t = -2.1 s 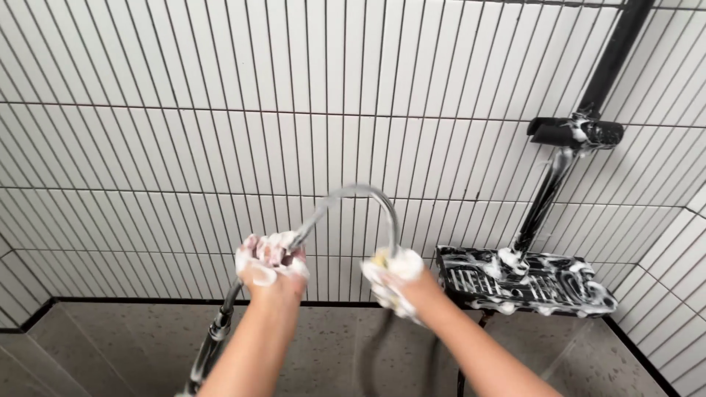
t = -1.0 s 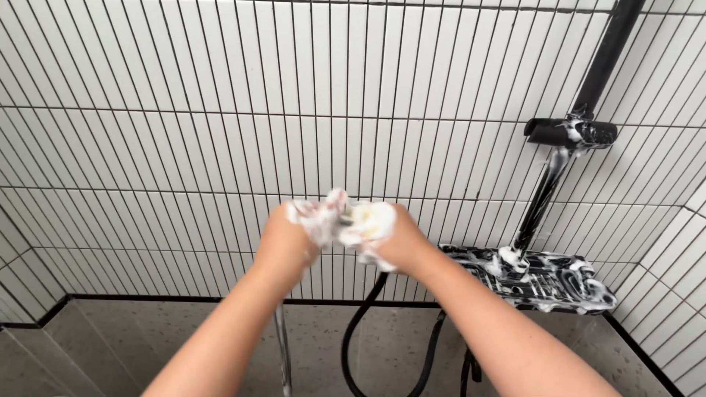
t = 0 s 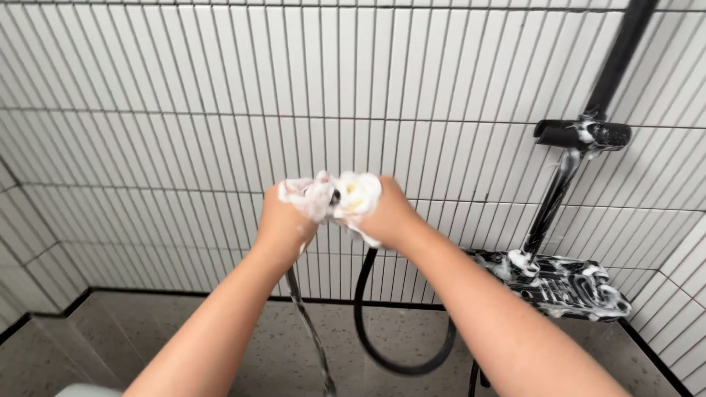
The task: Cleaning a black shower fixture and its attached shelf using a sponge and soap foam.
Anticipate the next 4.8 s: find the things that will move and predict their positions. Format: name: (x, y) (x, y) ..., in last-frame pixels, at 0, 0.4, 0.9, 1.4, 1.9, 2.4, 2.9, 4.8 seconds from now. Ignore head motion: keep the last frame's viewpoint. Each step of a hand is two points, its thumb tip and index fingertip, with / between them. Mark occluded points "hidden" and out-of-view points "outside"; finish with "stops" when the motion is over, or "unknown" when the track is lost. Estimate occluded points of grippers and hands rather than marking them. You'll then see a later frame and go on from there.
yellow soapy sponge: (355, 198) (398, 257) (397, 243) (362, 247) (387, 213) (443, 262) (457, 286) (454, 359)
long black shower hose: (335, 198) (333, 221) (343, 187) (302, 182) (359, 223) (394, 222) (396, 258) outside
left hand: (326, 181)/(332, 197) (272, 187)/(281, 194) (276, 198)/(277, 209) (255, 148)/(261, 173) (358, 211)/(353, 204) (370, 207)/(378, 218) (371, 246)/(369, 262) unknown
right hand: (331, 211)/(336, 200) (374, 256)/(379, 241) (383, 236)/(387, 233) (328, 237)/(339, 247) (364, 213)/(371, 217) (413, 259)/(427, 263) (427, 287)/(432, 286) (457, 339)/(449, 340)

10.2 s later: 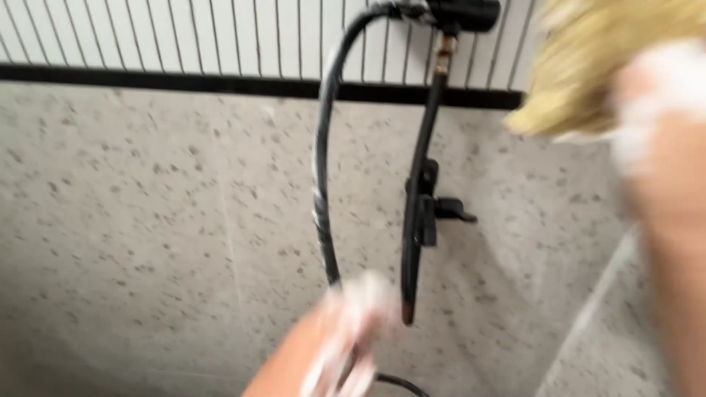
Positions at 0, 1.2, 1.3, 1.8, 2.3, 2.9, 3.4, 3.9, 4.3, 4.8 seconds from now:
yellow soapy sponge: (590, 64) (514, 112) (483, 95) (486, 267) (454, 288) (455, 275) (461, 284) (458, 277) (502, 183) (494, 208)
black faucet lever: (428, 176) hidden hidden (456, 187) (480, 188) (508, 186) (513, 190) (496, 197) (532, 219) (516, 241)
right hand: (602, 124)/(645, 27) (524, 84)/(505, 91) (496, 79)/(484, 90) (505, 246)/(482, 231) (466, 266)/(442, 260) (468, 256)/(438, 242) (467, 256)/(443, 244) (454, 243)/(437, 240) (503, 173)/(500, 175) (480, 197)/(477, 200)

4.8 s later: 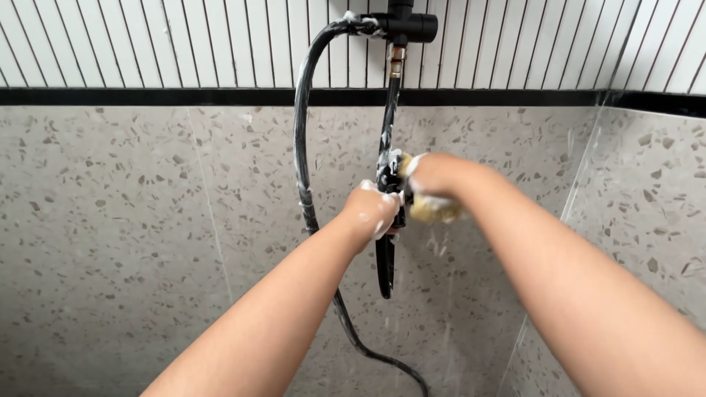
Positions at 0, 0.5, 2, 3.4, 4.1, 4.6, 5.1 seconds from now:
yellow soapy sponge: (430, 198) (401, 226) (443, 212) (433, 283) (490, 258) (381, 297) (385, 293)
left hand: (399, 194)/(389, 206) (395, 186)/(395, 169) (399, 166)/(405, 176) (397, 178)/(402, 190) stops
right hand: (417, 190)/(417, 194) (402, 207)/(384, 210) (433, 198)/(432, 201) (389, 303)/(380, 314) (485, 262)/(490, 246) (384, 285)/(389, 275) (389, 275)/(388, 275)

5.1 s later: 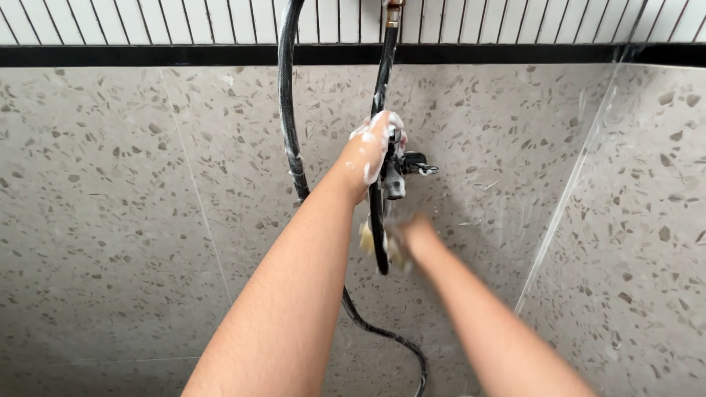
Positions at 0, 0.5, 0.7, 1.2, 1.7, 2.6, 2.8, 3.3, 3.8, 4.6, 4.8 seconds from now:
yellow soapy sponge: (382, 243) (422, 241) (383, 231) (362, 228) (385, 240) (416, 203) (424, 193) (429, 162) (433, 131) (439, 164) (441, 159)
left hand: (396, 118)/(398, 126) (380, 121)/(368, 122) (362, 177)/(382, 177) (336, 211)/(355, 202) (347, 214)/(367, 203) (375, 205)/(380, 213) (361, 192)/(375, 207) (358, 193)/(379, 209) (375, 164)/(362, 160) (385, 137)/(364, 100) (385, 140)/(364, 106)
right hand: (386, 224)/(385, 224) (418, 216)/(412, 227) (395, 204)/(383, 198) (363, 200)/(357, 204) (378, 221)/(383, 209) (416, 265)/(388, 252) (420, 184)/(424, 164) (387, 203)/(386, 189) (417, 101)/(420, 94) (405, 137)/(402, 128) (404, 135)/(401, 131)

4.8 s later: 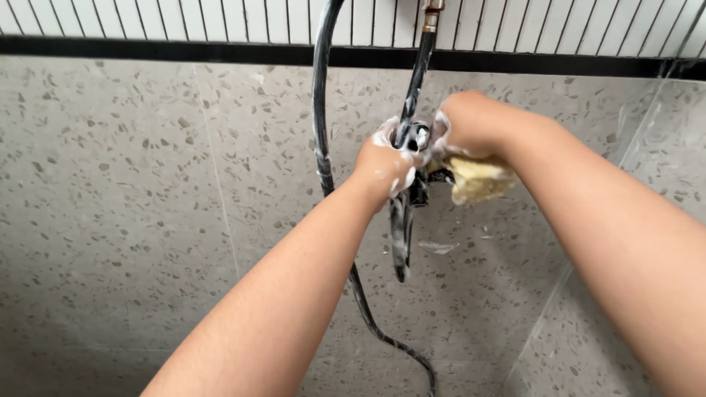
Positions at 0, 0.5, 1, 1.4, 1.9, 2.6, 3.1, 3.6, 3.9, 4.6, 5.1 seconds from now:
yellow soapy sponge: (478, 178) (498, 199) (462, 235) (416, 235) (416, 242) (448, 164) (451, 145) (456, 85) (378, 100) (383, 141) (398, 156)
left hand: (422, 155)/(402, 120) (428, 161)/(414, 124) (424, 163)/(422, 143) (418, 164)/(419, 145) (417, 162)/(424, 140) (419, 158)/(397, 125) (414, 152)/(390, 131) (391, 106)/(382, 97) (389, 112)/(368, 83) (386, 149)/(390, 137) (385, 173)/(395, 162)
right hand: (441, 151)/(438, 147) (453, 170)/(444, 163) (471, 191)/(456, 187) (428, 203)/(423, 197) (434, 199)/(431, 192) (440, 146)/(429, 135) (426, 108)/(425, 99) (444, 46)/(448, 41) (413, 63)/(405, 66) (442, 136)/(422, 119) (441, 139)/(420, 118)

